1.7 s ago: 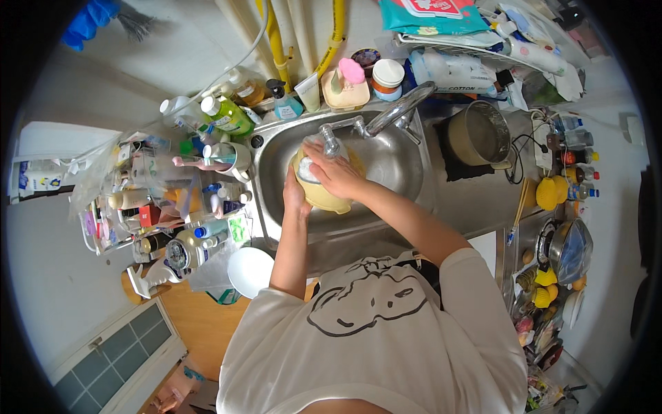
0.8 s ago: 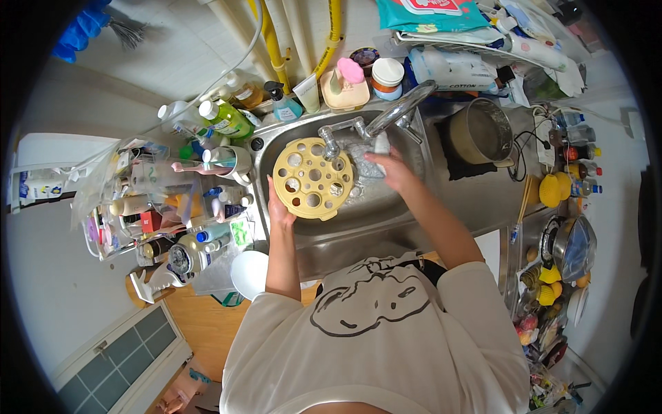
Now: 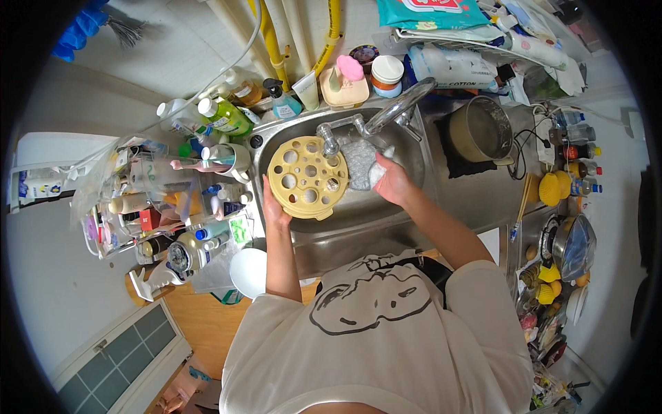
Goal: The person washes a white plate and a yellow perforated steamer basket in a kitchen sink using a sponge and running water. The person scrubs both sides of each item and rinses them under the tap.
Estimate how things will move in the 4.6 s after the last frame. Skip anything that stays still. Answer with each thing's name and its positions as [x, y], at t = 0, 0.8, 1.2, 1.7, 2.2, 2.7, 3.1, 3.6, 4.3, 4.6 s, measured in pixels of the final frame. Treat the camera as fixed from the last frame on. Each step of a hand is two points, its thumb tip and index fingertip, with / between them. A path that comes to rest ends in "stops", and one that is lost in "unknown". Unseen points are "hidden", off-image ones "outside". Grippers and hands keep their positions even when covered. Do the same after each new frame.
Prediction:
yellow perforated steamer basket: [307, 177] [309, 186] [312, 184] [321, 183] [322, 183] [320, 181] [315, 182] [317, 169] [347, 182] [333, 189]
gray-white dish cloth: [364, 165] [344, 155] [339, 165] [334, 154] [335, 153] [345, 159] [353, 159] [313, 177] [309, 177] [313, 172]
left hand: [264, 177]/[284, 166] [267, 184]/[285, 173] [280, 178]/[295, 168] [287, 174]/[301, 166] [285, 171]/[302, 164] [285, 177]/[300, 167] [275, 178]/[290, 167] [281, 182]/[294, 166] [295, 178]/[309, 170] [296, 173]/[312, 169]
right hand: [373, 156]/[360, 152] [341, 173]/[337, 167] [326, 176]/[329, 161] [317, 160]/[322, 146] [317, 165]/[319, 149] [344, 165]/[338, 148] [351, 166]/[347, 162] [315, 205]/[303, 181] [309, 192]/[306, 172] [330, 143]/[329, 153]

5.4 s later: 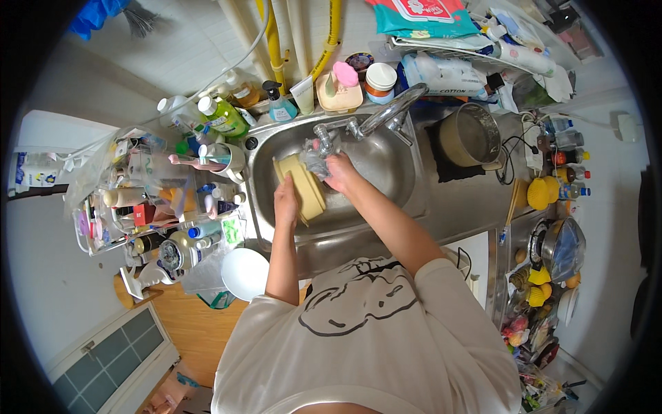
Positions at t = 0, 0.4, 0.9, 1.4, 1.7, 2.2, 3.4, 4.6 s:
yellow perforated steamer basket: [300, 187] [323, 167] [316, 172] [302, 191] [297, 194] [293, 200] [302, 205] [331, 202]
gray-white dish cloth: [316, 160] [371, 152] [405, 146] [380, 173] [383, 166] [376, 157] [388, 180] [406, 155]
left hand: [288, 176]/[298, 175] [318, 159]/[321, 155] [302, 166]/[308, 160] [287, 185]/[294, 178] [283, 190]/[289, 182] [264, 195]/[276, 186] [267, 211]/[275, 213] [339, 253]/[335, 254]
right hand: [316, 146]/[313, 145] [372, 147]/[371, 146] [411, 125]/[402, 134] [379, 164]/[373, 159] [376, 160]/[372, 166] [359, 152]/[362, 155] [382, 181]/[387, 170] [392, 163]/[390, 147]

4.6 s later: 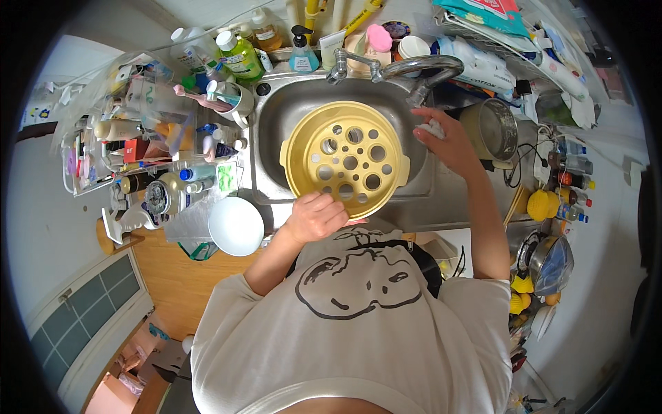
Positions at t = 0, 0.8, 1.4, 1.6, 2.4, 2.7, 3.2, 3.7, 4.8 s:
yellow perforated steamer basket: [344, 160] [346, 151] [328, 137] [328, 138] [340, 154] [339, 151] [338, 156] [354, 154] [352, 137]
gray-white dish cloth: [431, 129] [391, 147] [354, 81] [351, 91] [429, 116] [425, 116] [348, 147] [343, 143] [338, 125]
chrome faucet spout: [414, 64] [414, 64] [419, 63] [421, 73] [419, 85] stops
left hand: [343, 216]/[339, 216] [319, 165]/[304, 149] [301, 164]/[295, 142] [301, 163]/[298, 139] [297, 141]/[315, 143] [298, 135]/[311, 137] [309, 139]/[311, 138] [325, 149]/[326, 135] [313, 144]/[316, 123]
right hand: [416, 134]/[415, 118] [384, 151]/[385, 147] [357, 87]/[356, 52] [358, 102]/[352, 65] [433, 116]/[434, 116] [424, 117]/[432, 115] [362, 118]/[353, 135] [322, 153]/[326, 135] [318, 148]/[328, 124]

